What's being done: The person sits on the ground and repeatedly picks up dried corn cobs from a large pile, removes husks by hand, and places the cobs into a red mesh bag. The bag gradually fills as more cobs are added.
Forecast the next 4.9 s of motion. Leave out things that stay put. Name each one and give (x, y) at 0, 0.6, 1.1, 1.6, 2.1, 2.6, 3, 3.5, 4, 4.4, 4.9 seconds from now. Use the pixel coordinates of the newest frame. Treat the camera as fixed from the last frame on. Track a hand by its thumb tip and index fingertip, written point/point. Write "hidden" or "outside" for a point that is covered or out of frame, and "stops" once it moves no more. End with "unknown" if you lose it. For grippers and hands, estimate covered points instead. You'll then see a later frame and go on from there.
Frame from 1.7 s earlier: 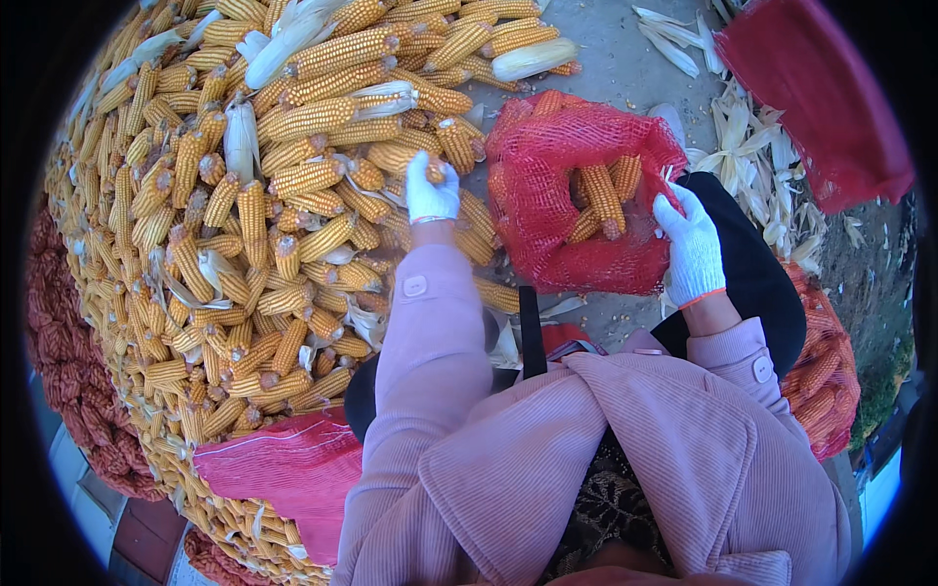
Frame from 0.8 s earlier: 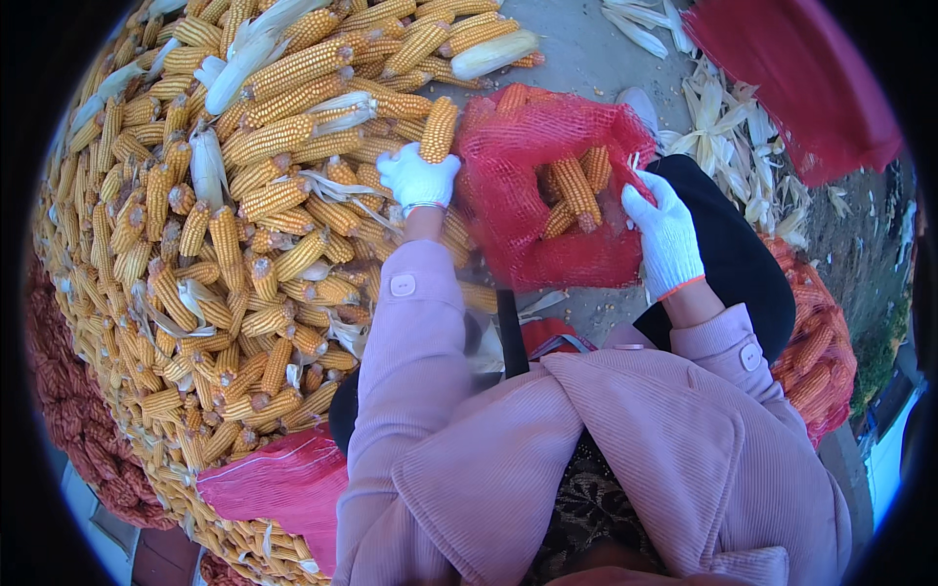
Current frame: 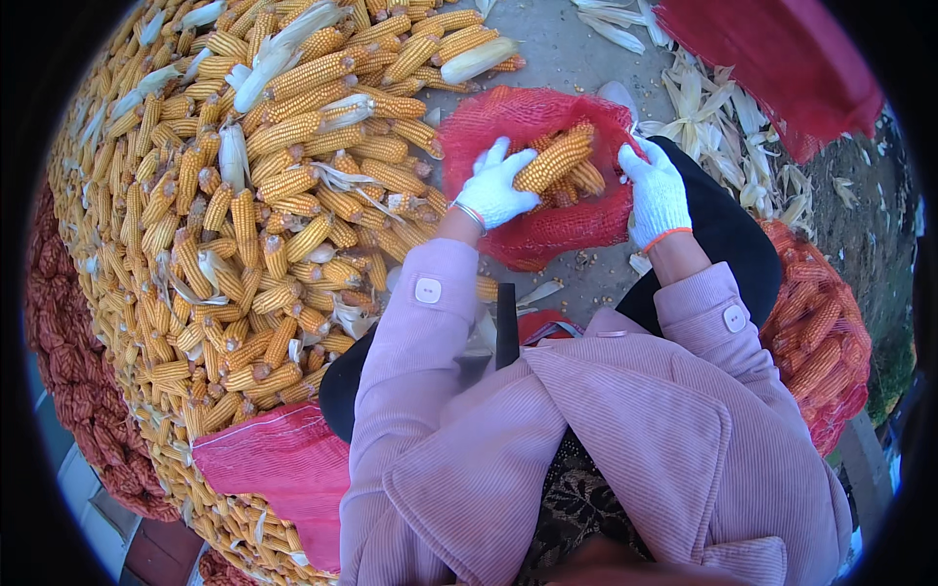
red mesh bag: (539, 179) (510, 180) (503, 175) (497, 175) (501, 172) (515, 180) (526, 182) (526, 174) (502, 172) (502, 156) (520, 166)
handful of yellow corn cobs: hidden hidden hidden (363, 229) (432, 215) (379, 149) (531, 187) (556, 135) stops
long yellow corn cob: (485, 287) (485, 287) (485, 287) (485, 287) (485, 287) (485, 287) (485, 287) (485, 287) (469, 286) (471, 289) (407, 224)
left hand: (533, 197)/(523, 147) (456, 204)/(445, 198) (314, 219)/(324, 219) (385, 217)/(375, 222) (427, 234)/(421, 207) (397, 193)/(389, 163) (530, 218)/(502, 194) (426, 149)/(433, 144) (480, 290)/(489, 276) (480, 287)/(484, 275) (414, 207)/(417, 205)
right hand: (623, 145)/(618, 137) (619, 136)/(611, 126) (605, 136)/(598, 130) (588, 139)/(585, 131) (594, 145)/(592, 136) (592, 144)/(592, 135) (599, 151)/(598, 138) (609, 149)/(606, 139) (601, 149)/(598, 145) stops

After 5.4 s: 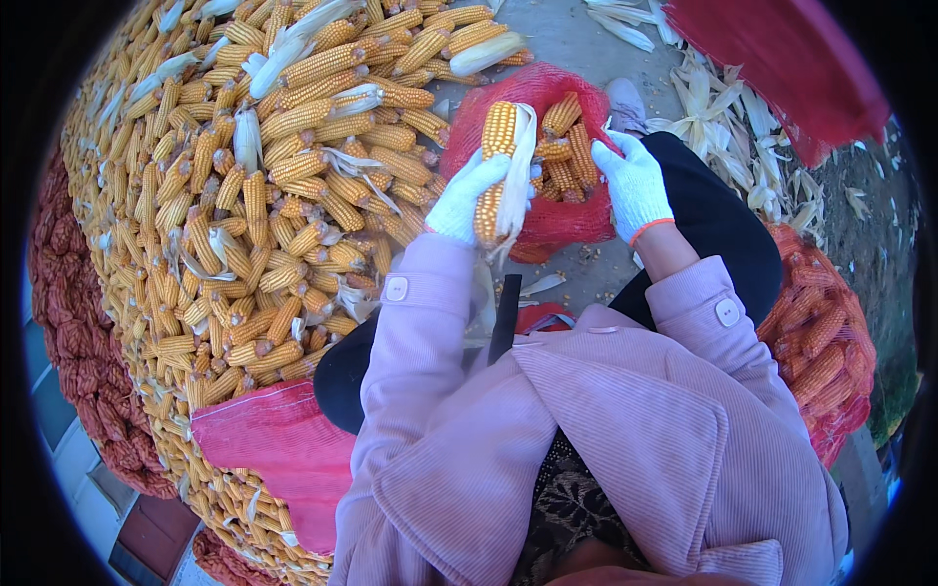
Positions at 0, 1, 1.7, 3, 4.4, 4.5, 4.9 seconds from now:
red mesh bag: (535, 161) (524, 273) (524, 273) (524, 273) (542, 157) (542, 154) (540, 161)
long yellow corn cob: (495, 170) (471, 255) (518, 320) (478, 225) (550, 137) stops
pale corn husk: (517, 176) (499, 197) (546, 261) (746, 150) hidden hidden hidden
left hand: (495, 155)/(518, 146) (479, 261)/(462, 186) (537, 308)/(556, 267) (455, 211)/(448, 182) (527, 165)/(457, 145) (526, 165)/(460, 146) (487, 157)/(489, 156)
right hand: (592, 143)/(599, 134) (506, 252)/(500, 239) (563, 137)/(555, 185) (766, 170)/(784, 124) (591, 96)/(654, 77) (595, 103)/(647, 88) (600, 123)/(599, 116)

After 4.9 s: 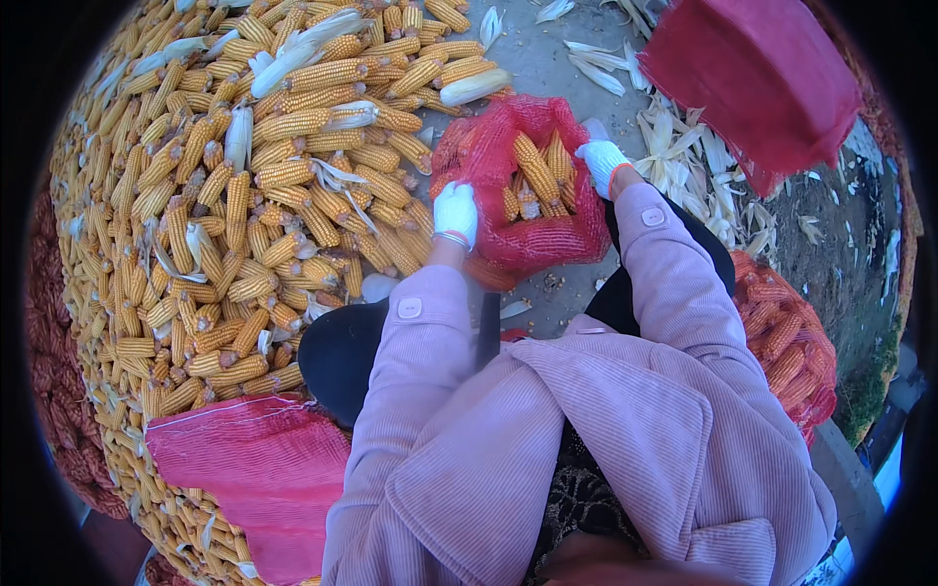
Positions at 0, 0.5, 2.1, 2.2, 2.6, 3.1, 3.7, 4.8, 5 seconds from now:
red mesh bag: (520, 188) (499, 248) (533, 217) (526, 215) (509, 220) (520, 188) (519, 173) (506, 184) (505, 180)
handful of yellow corn cobs: hidden hidden hidden hidden hidden hidden (399, 224) (514, 177) (515, 164)
left hand: (469, 183)/(468, 182) (397, 226)/(408, 200) (406, 206)/(417, 169) (405, 206)/(415, 172) (426, 232)/(435, 217) (403, 260)/(400, 263) (405, 212)/(397, 233) (506, 205)/(483, 179) (538, 193)/(528, 172)
right hand: (571, 159)/(571, 153) (629, 140)/(611, 127) (646, 99)/(626, 91) (638, 103)/(616, 95) (598, 111)/(584, 109) (652, 101)/(633, 98) (664, 103)/(644, 102) (624, 97)/(609, 91) (628, 97)/(613, 94)

